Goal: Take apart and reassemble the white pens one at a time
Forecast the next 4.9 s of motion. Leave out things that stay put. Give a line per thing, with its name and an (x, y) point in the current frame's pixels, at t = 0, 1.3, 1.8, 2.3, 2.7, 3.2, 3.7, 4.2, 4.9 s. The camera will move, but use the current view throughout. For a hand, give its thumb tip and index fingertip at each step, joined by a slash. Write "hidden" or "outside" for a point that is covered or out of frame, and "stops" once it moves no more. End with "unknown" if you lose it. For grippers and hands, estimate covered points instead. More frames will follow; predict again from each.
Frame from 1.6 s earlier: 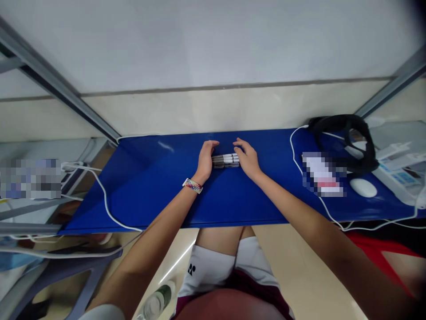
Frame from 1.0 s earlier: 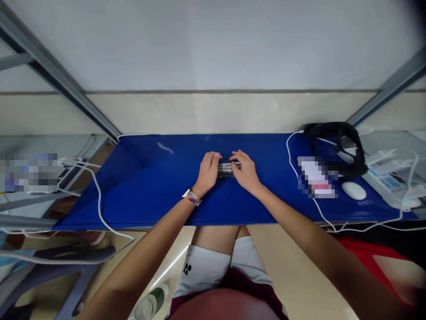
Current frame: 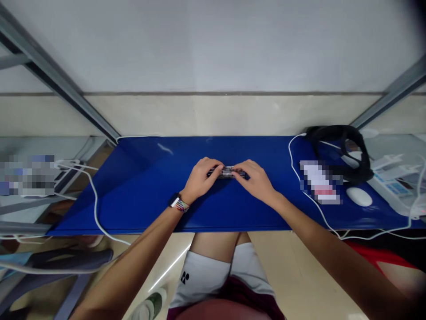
dark translucent pen with grey grip: (226, 173) (228, 147) (226, 148) (225, 148) (226, 149) (226, 147) stops
left hand: (223, 168)/(225, 170) (218, 149)/(218, 148) (215, 143)/(213, 155) (219, 148)/(215, 149) (219, 149)/(215, 151) (214, 148)/(210, 146) (211, 147)/(207, 144) stops
right hand: (233, 173)/(231, 173) (238, 144)/(239, 145) (237, 146)/(236, 145) (238, 146)/(238, 145) (239, 147)/(238, 146) (240, 145)/(239, 144) (243, 143)/(244, 142) (245, 144)/(245, 141) (247, 143)/(247, 140)

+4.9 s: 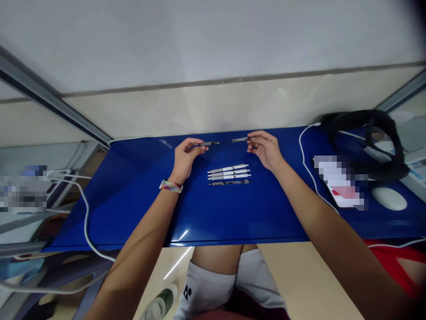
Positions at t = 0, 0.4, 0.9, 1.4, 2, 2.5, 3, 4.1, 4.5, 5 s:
left hand: (206, 148)/(201, 143) (206, 147)/(201, 143) (210, 145)/(209, 153) (208, 145)/(206, 140) (210, 150)/(208, 142) (210, 146)/(208, 142) (213, 153)/(211, 145) (215, 153)/(212, 151) (215, 151)/(211, 147) (216, 152)/(212, 147)
right hand: (250, 140)/(250, 136) (249, 139)/(249, 137) (238, 146)/(238, 143) (239, 145)/(238, 142) (239, 144)/(238, 141) (238, 144)/(237, 142) (238, 144)/(237, 143) (237, 144)/(238, 144) (240, 137)/(237, 135) (246, 134)/(236, 134)

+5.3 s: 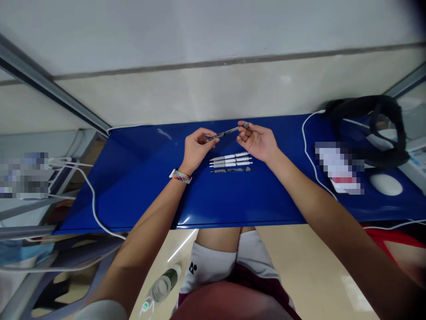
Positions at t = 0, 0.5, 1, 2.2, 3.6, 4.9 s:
dark translucent pen with grey grip: (228, 132) (231, 129) (229, 126) (229, 128) (229, 124) (232, 150)
left hand: (220, 142)/(216, 138) (219, 138)/(213, 135) (214, 135)/(210, 131) (218, 137)/(213, 134) (215, 136)/(210, 134) (220, 151)/(221, 153)
right hand: (247, 125)/(242, 122) (247, 125)/(243, 121) (247, 126)/(245, 123) (255, 122)/(252, 124) (251, 119)/(246, 119) (242, 148)/(240, 149)

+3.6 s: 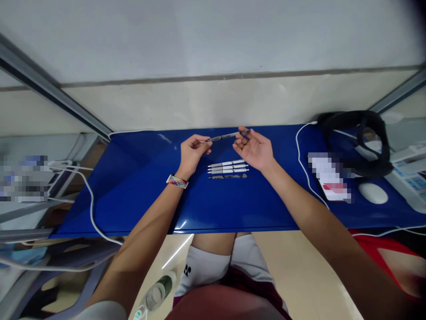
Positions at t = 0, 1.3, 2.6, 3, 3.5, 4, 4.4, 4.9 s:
dark translucent pen with grey grip: (226, 136) (228, 159) (224, 163) (220, 162) stops
dark translucent pen with grey grip: (228, 177) (228, 177) (228, 177) (225, 177) (226, 182) (225, 189) (226, 155) (227, 144)
left hand: (213, 143)/(209, 140) (218, 157)/(218, 159) (217, 157)/(219, 161) (217, 156)/(219, 160) (217, 155)/(219, 160) (215, 148)/(217, 157) (220, 150)/(218, 156) (218, 150)/(216, 146)
right hand: (247, 128)/(242, 128) (239, 154)/(237, 155) (241, 157)/(240, 159) (223, 179)/(226, 180) (229, 184)/(234, 184) (230, 190)/(234, 189) (229, 157)/(231, 157) (240, 140)/(243, 142)

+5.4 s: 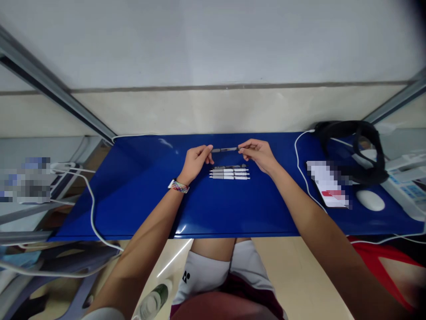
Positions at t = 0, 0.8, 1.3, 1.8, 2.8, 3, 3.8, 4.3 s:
left hand: (213, 145)/(211, 161) (213, 146)/(213, 150) (210, 143)/(209, 156) (207, 145)/(207, 143) (206, 142)/(205, 147) (207, 142)/(206, 148) (207, 141)/(205, 156) (212, 146)/(211, 145)
right hand: (238, 151)/(239, 148) (240, 148)/(242, 146) (241, 147)/(242, 145) (248, 143)/(249, 143) (254, 141)/(253, 138) (254, 141)/(254, 138) (237, 149)/(238, 146) (240, 147)/(240, 145)

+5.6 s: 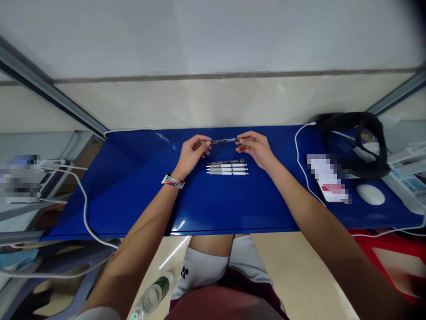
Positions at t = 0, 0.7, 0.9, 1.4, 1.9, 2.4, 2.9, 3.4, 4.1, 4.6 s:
right hand: (238, 140)/(239, 139) (244, 133)/(235, 132) (247, 129)/(236, 131) (244, 134)/(241, 131) stops

